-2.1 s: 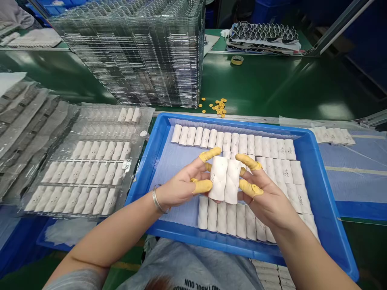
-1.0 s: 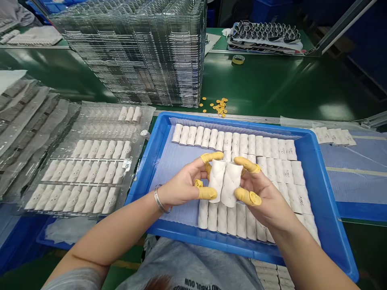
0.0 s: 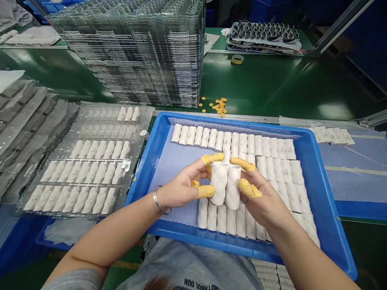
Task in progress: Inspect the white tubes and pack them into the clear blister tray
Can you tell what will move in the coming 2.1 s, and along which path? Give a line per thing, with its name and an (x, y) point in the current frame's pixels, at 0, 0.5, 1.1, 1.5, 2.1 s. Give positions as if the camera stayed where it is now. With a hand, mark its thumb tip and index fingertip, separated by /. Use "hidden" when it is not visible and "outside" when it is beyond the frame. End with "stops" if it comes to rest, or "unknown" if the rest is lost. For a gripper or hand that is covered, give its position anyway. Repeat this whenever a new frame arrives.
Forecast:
left hand: (217, 190)/(225, 156) (217, 186)/(223, 152) (217, 189)/(223, 154) (214, 182)/(221, 152) (216, 183)/(223, 155)
right hand: (238, 179)/(232, 160) (237, 184)/(231, 157) (233, 185)/(232, 155) (238, 179)/(236, 154) (234, 182)/(231, 155)

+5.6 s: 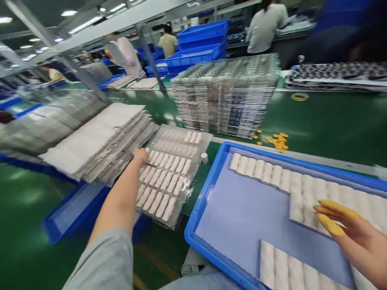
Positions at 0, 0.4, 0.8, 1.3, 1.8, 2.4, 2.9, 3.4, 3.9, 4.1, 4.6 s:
white tube: hidden hidden hidden (384, 277) (306, 223) (312, 236) (309, 232) (317, 237) (316, 237) (313, 238) (322, 242)
white tube: hidden hidden hidden outside (354, 245) (357, 254) (347, 250) (342, 251) (343, 251) (343, 252) (348, 253)

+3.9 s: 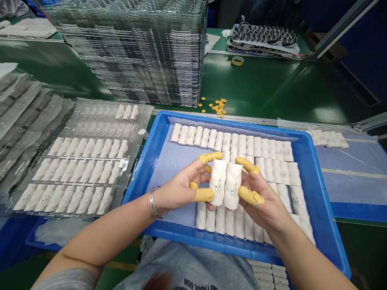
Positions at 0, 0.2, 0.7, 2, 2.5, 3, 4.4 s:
white tube: (218, 182) (217, 184) (219, 185) (220, 191) (218, 185) stops
left hand: (219, 196)/(225, 155) (220, 193)/(224, 157) (217, 193)/(224, 158) (216, 198)/(226, 162) (215, 188)/(223, 157) (216, 194)/(224, 159) (220, 194)/(229, 171)
right hand: (241, 187)/(236, 160) (240, 188)/(236, 160) (245, 187)/(239, 159) (236, 195)/(236, 163) (243, 189)/(243, 160) (240, 191)/(238, 160) (225, 192)/(225, 174)

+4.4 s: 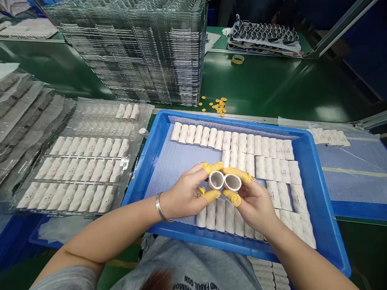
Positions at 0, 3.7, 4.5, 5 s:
white tube: (216, 181) hidden (122, 128) (122, 128)
white tube: (232, 184) hidden (130, 128) (130, 128)
white tube: (226, 159) (226, 159) (232, 167) (225, 173)
white tube: (234, 160) (234, 160) (236, 167) (234, 171)
left hand: (220, 192)/(228, 169) (130, 120)/(124, 118) (228, 172)/(229, 155) (221, 177)/(224, 159)
right hand: (224, 189)/(225, 172) (273, 157)/(272, 149) (229, 173)/(231, 160) (230, 176)/(231, 160)

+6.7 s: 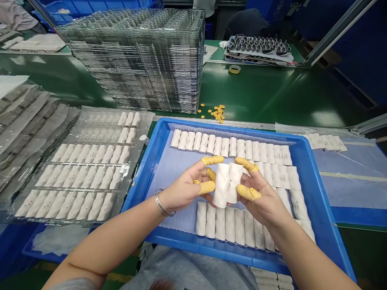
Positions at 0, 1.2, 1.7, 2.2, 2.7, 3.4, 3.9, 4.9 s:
white tube: (221, 185) (218, 182) (214, 184) (214, 183) (215, 182) (211, 182) (212, 182) (218, 186)
white tube: (234, 183) (233, 186) (228, 188) (227, 187) (229, 187) (223, 190) (225, 189) (232, 186)
left hand: (220, 184)/(222, 161) (217, 203)/(224, 155) (222, 204)/(221, 163) (218, 200)/(221, 162) (212, 201)/(221, 161) (211, 199)/(216, 165) (209, 202)/(218, 161) (218, 198)/(223, 163)
right hand: (238, 184)/(235, 160) (238, 191)/(235, 160) (234, 195)/(231, 164) (232, 194)/(230, 162) (234, 194)/(230, 164) (228, 196)/(226, 166) (231, 196)/(228, 165) (237, 190)/(235, 161)

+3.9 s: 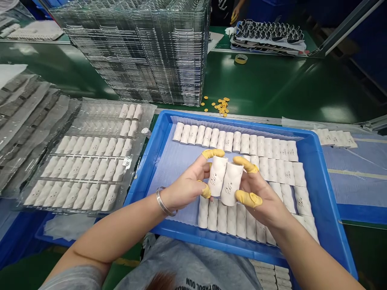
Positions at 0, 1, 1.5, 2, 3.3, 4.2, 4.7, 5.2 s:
white tube: (216, 176) (222, 181) (223, 180) (221, 179) (221, 181) (215, 185) (219, 185) (220, 187)
white tube: (231, 184) (238, 182) (238, 182) (238, 183) (235, 183) (230, 189) (240, 190) (239, 190)
left hand: (212, 197)/(223, 156) (223, 193)/(228, 158) (221, 185)/(227, 154) (223, 190)/(227, 154) (227, 194)/(230, 157) (226, 180)/(225, 171) (223, 187)/(238, 175) (223, 186)/(239, 177)
right hand: (236, 192)/(234, 160) (243, 185)/(241, 155) (249, 183)/(246, 156) (245, 185)/(242, 154) (237, 192)/(239, 158) (226, 196)/(230, 165) (233, 190)/(233, 178) (231, 192)/(231, 180)

